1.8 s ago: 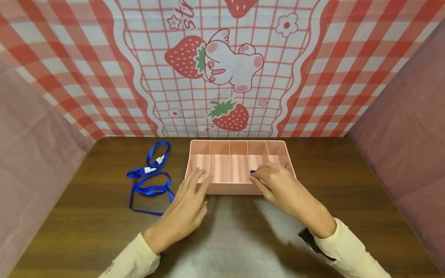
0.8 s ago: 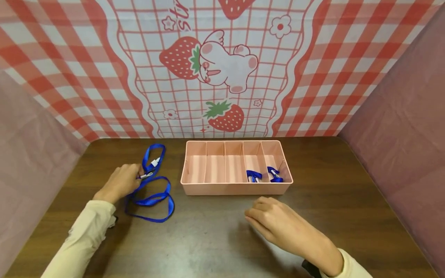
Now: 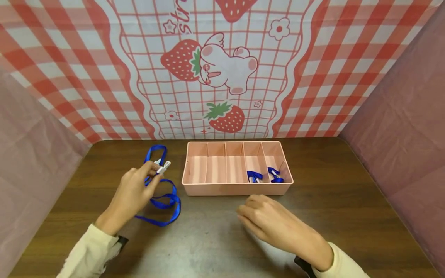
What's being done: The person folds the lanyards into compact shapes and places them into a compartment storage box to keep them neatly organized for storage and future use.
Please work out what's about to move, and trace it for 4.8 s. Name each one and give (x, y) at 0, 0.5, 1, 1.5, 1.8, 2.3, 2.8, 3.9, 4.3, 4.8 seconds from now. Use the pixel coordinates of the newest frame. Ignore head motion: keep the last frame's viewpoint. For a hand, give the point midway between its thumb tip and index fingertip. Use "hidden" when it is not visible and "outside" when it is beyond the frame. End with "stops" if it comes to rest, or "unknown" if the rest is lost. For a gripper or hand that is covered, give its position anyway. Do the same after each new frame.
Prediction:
blue lanyard with white clip: (163, 200) (178, 210) (228, 205) (223, 213) (229, 216) (239, 217) (243, 213) (237, 184) (237, 180) (238, 173)
left hand: (167, 174) (201, 187) (232, 187) (230, 186) (224, 183) (229, 195) (216, 196) (198, 178) (190, 172) (180, 164)
right hand: (242, 214) (219, 191) (228, 176) (228, 194) (234, 193) (233, 197) (240, 201) (257, 190) (263, 187) (277, 183)

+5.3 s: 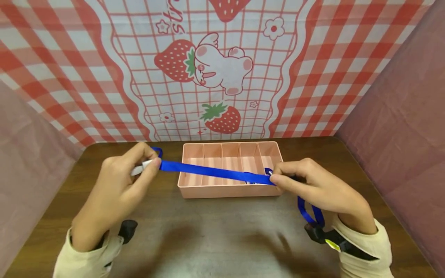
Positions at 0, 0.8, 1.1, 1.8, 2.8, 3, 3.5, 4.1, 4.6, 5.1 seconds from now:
blue lanyard with white clip: (232, 175) (228, 198) (218, 205) (219, 207) (230, 214) (230, 217) (232, 202) (224, 197) (225, 187) (225, 175)
left hand: (163, 162) (159, 186) (147, 198) (142, 204) (194, 207) (221, 211) (222, 203) (200, 187) (180, 165) (164, 156)
right hand: (281, 185) (289, 206) (294, 211) (305, 208) (290, 207) (246, 211) (230, 209) (245, 210) (249, 204) (264, 193)

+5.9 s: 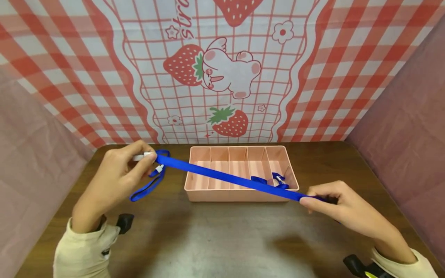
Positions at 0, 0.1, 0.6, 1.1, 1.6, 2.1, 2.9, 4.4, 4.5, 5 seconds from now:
blue lanyard with white clip: (229, 178) (231, 179) (239, 186) (240, 199) (238, 201) (234, 216) (237, 215) (230, 233) (230, 232) (236, 213)
left hand: (161, 160) (161, 160) (167, 166) (161, 187) (162, 194) (155, 231) (164, 214) (216, 214) (222, 211) (260, 213)
right hand: (310, 205) (313, 206) (326, 211) (334, 215) (330, 205) (330, 197) (321, 195) (290, 197) (285, 196) (263, 192)

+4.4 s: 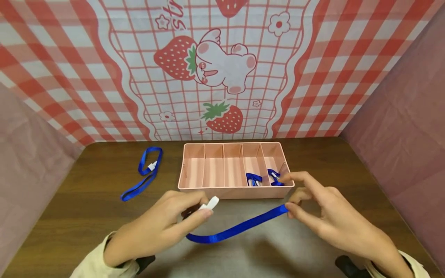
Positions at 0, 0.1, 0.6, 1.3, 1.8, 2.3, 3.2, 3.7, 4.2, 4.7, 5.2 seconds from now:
blue lanyard with white clip: (226, 234) (226, 233) (233, 214) (239, 211) (228, 199) (238, 199) (241, 192) (249, 194) (250, 193) (249, 189) (255, 189)
left hand: (211, 216) (217, 212) (257, 214) (260, 207) (253, 197) (257, 196) (254, 191) (253, 194) (251, 192) (248, 190) (245, 193)
right hand: (287, 196) (283, 195) (260, 192) (261, 187) (255, 195) (258, 188) (259, 188) (269, 186) (273, 186) (276, 181) (288, 181)

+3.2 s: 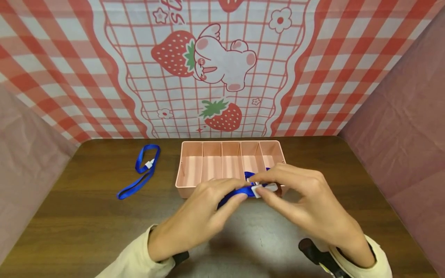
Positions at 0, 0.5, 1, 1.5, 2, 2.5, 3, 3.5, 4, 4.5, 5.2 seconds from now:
blue lanyard with white clip: (240, 192) (248, 194) (250, 193) (248, 189) (255, 189) (261, 185) (260, 184) (259, 185) (250, 208) (250, 214) (243, 200)
left hand: (254, 191) (252, 194) (250, 192) (247, 190) (244, 193) (239, 195) (232, 196) (223, 200) (218, 247) (235, 252) (246, 205)
right hand: (259, 188) (269, 187) (273, 186) (276, 181) (288, 181) (300, 173) (306, 172) (303, 174) (293, 182) (276, 191) (250, 194)

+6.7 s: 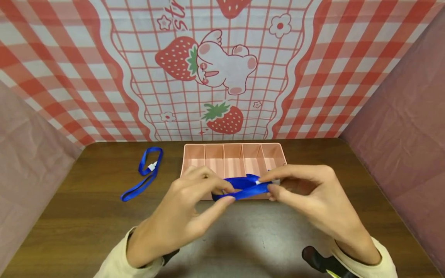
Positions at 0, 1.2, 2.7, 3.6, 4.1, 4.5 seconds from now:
blue lanyard with white clip: (245, 188) (243, 198) (241, 193) (242, 194) (237, 191) (245, 204)
left hand: (239, 197) (225, 205) (244, 198) (246, 190) (243, 185) (249, 207)
right hand: (270, 185) (272, 189) (252, 192) (246, 193) (253, 194) (259, 207)

